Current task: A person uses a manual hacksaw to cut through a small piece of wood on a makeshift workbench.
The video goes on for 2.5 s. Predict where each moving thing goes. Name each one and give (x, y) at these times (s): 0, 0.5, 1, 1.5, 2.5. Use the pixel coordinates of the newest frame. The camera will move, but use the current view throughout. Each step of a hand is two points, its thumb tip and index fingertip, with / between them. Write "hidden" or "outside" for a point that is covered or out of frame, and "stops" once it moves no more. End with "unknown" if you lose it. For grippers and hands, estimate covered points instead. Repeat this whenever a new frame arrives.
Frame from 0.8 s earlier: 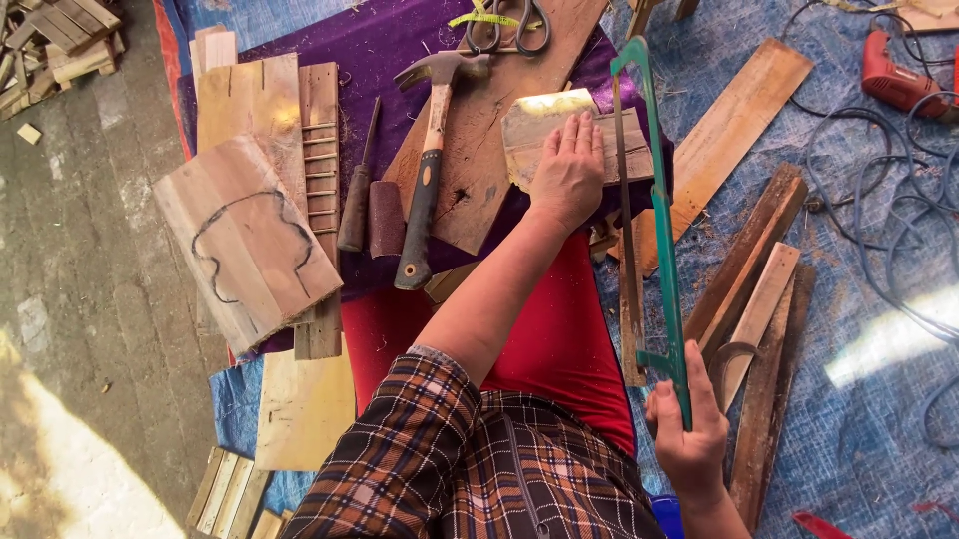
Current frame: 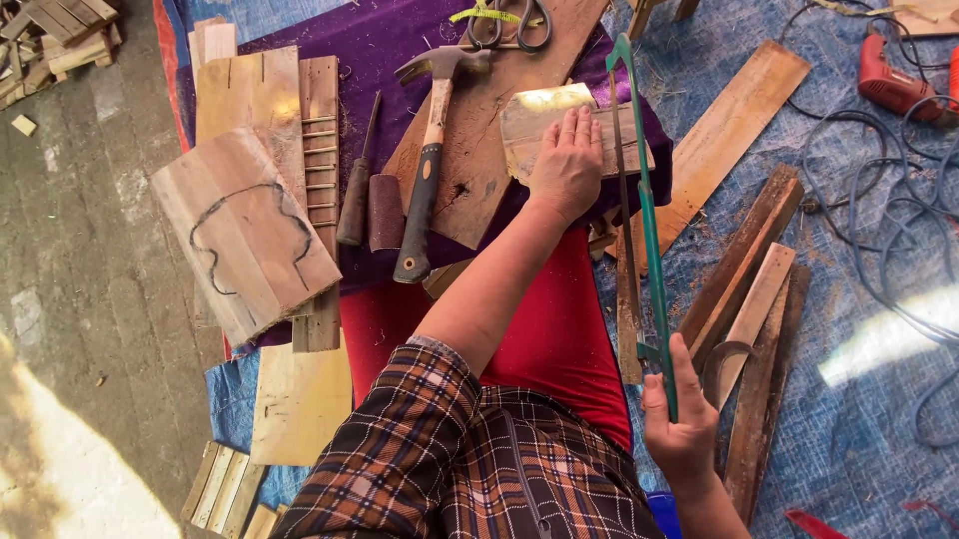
green hacksaw: (650, 225) (675, 228) (678, 200) (656, 100) (667, 196)
right hand: (652, 385)/(679, 341) (688, 389)/(710, 339) (677, 368)/(702, 322) (659, 261)/(682, 220) (655, 364)/(680, 318)

